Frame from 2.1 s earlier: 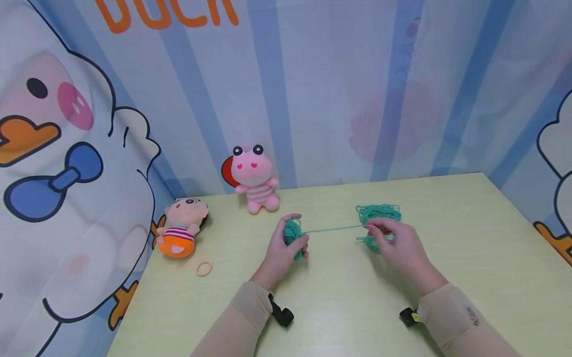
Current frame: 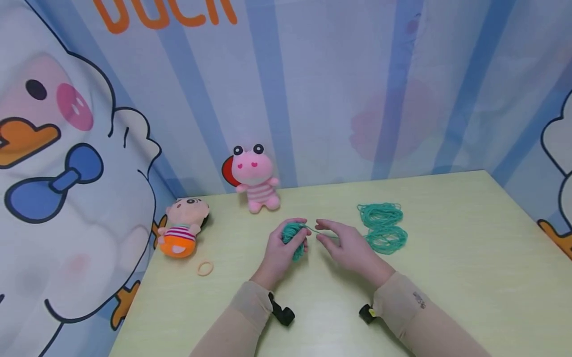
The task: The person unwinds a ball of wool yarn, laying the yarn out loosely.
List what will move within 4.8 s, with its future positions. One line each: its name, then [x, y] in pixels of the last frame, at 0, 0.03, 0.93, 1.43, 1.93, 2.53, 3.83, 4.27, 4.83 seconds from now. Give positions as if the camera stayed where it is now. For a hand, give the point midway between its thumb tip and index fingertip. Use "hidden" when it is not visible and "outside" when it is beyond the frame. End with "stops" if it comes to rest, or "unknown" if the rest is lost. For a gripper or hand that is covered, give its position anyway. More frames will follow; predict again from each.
left hand: [304, 221] [304, 221] [301, 218] [296, 216] [292, 214] [294, 215] [301, 217] [298, 224] [298, 219]
right hand: [315, 224] [313, 225] [339, 219] [370, 213] [391, 220] [385, 222] [325, 216] [334, 219] [352, 220]

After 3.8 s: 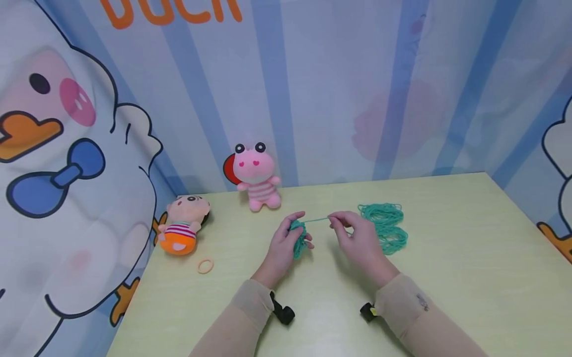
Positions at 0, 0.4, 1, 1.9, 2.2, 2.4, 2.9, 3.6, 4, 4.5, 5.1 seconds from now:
green yarn ball: [298, 236] [291, 232] [295, 233] [292, 234] [287, 232] [284, 231] [285, 232] [291, 235] [294, 236] [294, 234] [288, 231]
right hand: [325, 216] [335, 219] [353, 220] [378, 218] [383, 217] [388, 218] [394, 228] [333, 226] [313, 233] [331, 222] [371, 213]

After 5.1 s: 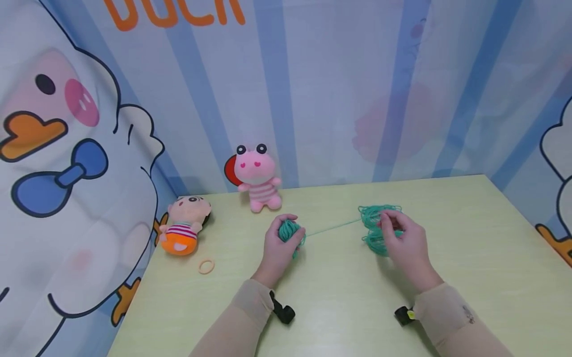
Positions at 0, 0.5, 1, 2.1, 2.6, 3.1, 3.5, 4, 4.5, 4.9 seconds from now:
right hand: [372, 214] [393, 218] [390, 228] [316, 238] [332, 230] [364, 218] [384, 215] [395, 228] [360, 224] [314, 240]

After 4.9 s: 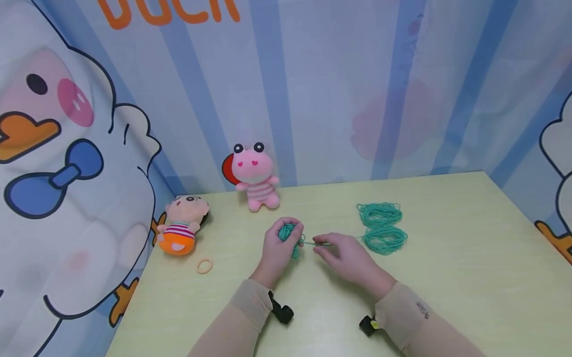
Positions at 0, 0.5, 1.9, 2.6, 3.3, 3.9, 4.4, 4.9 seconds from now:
right hand: [312, 239] [332, 225] [396, 224] [350, 225] [311, 230] [345, 215] [379, 214] [402, 220]

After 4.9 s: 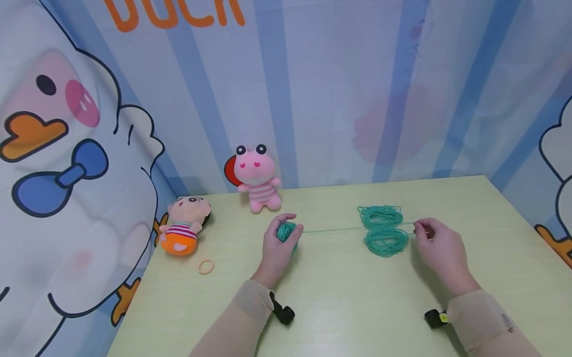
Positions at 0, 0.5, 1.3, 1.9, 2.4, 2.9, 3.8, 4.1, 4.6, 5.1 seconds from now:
loose green yarn pile: [383, 231] [383, 230] [378, 215] stops
right hand: [403, 222] [383, 229] [372, 220] [316, 223] [315, 224] [360, 215] [394, 233] [377, 227] [303, 246] [327, 230]

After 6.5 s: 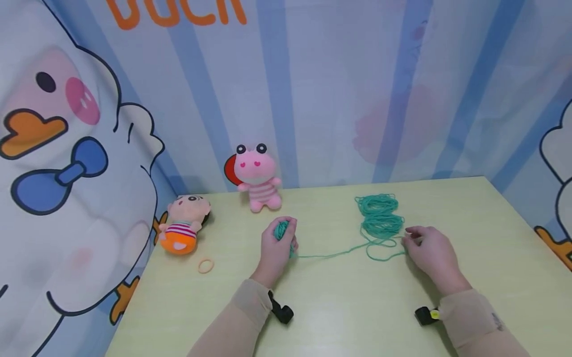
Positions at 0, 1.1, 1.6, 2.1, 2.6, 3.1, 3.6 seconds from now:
right hand: [393, 230] [317, 237] [360, 220] [394, 217] [396, 233] [350, 232] [306, 243]

